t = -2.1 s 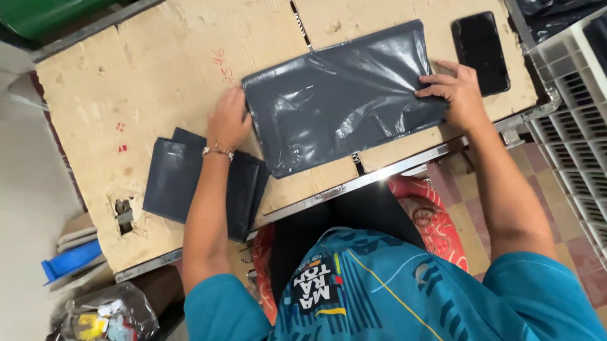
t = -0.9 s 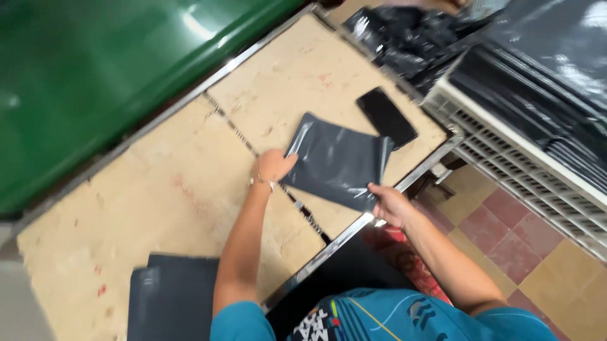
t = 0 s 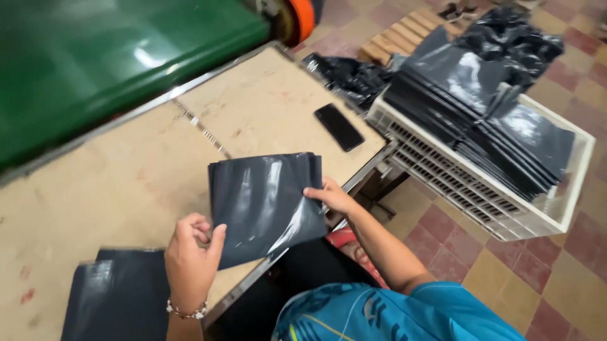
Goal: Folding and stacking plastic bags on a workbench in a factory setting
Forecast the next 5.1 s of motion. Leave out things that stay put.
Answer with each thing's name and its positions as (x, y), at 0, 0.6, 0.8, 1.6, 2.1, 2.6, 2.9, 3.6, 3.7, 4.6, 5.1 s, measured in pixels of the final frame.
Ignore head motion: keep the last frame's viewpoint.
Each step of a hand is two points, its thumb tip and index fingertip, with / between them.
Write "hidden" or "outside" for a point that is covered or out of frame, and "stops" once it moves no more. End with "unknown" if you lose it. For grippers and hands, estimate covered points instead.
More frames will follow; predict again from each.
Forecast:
dark gray plastic bag: (267, 207) (286, 198) (291, 195) (147, 287) (149, 286) (197, 270) (321, 226) (545, 122) (537, 120) (527, 118) hidden
dark gray plastic bag: (119, 298) (179, 256) (186, 253) hidden hidden hidden hidden hidden hidden hidden hidden
left hand: (218, 231)/(200, 227) (66, 329)/(54, 337) (78, 308)/(62, 318) (70, 326)/(59, 327) (123, 276)/(78, 278) (158, 256)/(145, 249) (288, 203)/(284, 194) (549, 72)/(532, 62) (525, 81)/(534, 55) (494, 138)/(493, 136) (248, 223)/(238, 215)
right hand: (304, 193)/(305, 193) (307, 187)/(306, 182) (310, 183)/(309, 180) (197, 284)/(194, 264) outside (222, 254)/(214, 224) (350, 227)/(335, 207) outside (606, 122)/(605, 112) (545, 131)/(565, 113) (353, 181)/(346, 166)

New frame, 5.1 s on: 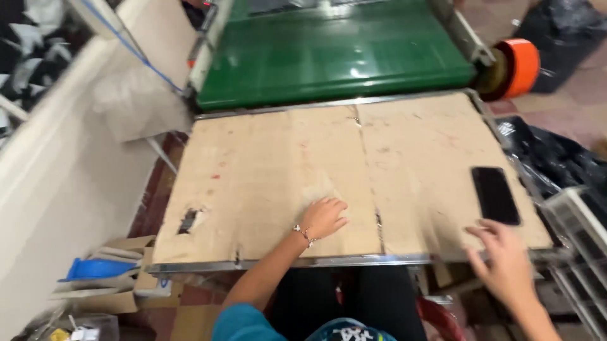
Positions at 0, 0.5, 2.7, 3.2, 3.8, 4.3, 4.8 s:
dark gray plastic bag: hidden hidden (327, 125) (295, 156) (253, 208) (288, 168) (284, 175)
left hand: (348, 221)/(345, 210) (317, 171)/(316, 171) unknown
right hand: (468, 249)/(469, 231) (359, 178)/(361, 169) (378, 242)/(382, 237) (331, 226)/(334, 202) (321, 261)/(318, 258) (326, 164)/(337, 160) (334, 203)/(346, 185)

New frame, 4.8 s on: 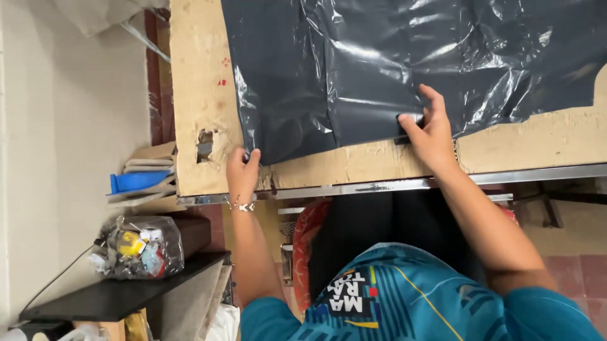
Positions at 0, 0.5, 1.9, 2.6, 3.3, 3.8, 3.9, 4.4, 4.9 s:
dark gray plastic bag: (322, 76) (310, 96) (316, 116) (322, 114) (312, 140) (254, 136) stops
dark gray plastic bag: (507, 57) (507, 57) (507, 57) (507, 57) (507, 57) (495, 60) (487, 47) (516, 24) (478, 116)
left hand: (256, 151)/(250, 161) (246, 177)/(234, 174) (216, 98)/(207, 92) (271, 177)/(262, 180) (262, 135)/(256, 136) (407, 116)/(414, 62) (417, 98)/(425, 61) (401, 85)/(409, 79) (367, 142)/(363, 134)
right hand: (404, 116)/(422, 84) (394, 133)/(406, 98) (380, 96)/(371, 106) (327, 179)/(306, 146) (387, 154)/(384, 143) unknown

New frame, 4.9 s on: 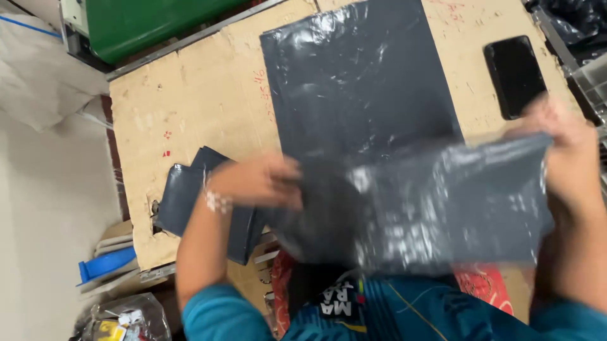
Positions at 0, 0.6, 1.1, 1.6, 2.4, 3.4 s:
dark gray plastic bag: (379, 156) (365, 112) (361, 112) (367, 125) (365, 153) (432, 147)
left hand: (297, 196)/(294, 189) (280, 103)/(273, 100) (346, 120)/(336, 99) (280, 96)/(312, 95) (325, 226)/(311, 212) (379, 124)/(364, 132)
right hand: (508, 138)/(508, 132) (429, 55)/(436, 61) (401, 44)/(432, 24) (413, 44)/(423, 35) (413, 205)/(397, 175) (468, 184)/(455, 187)

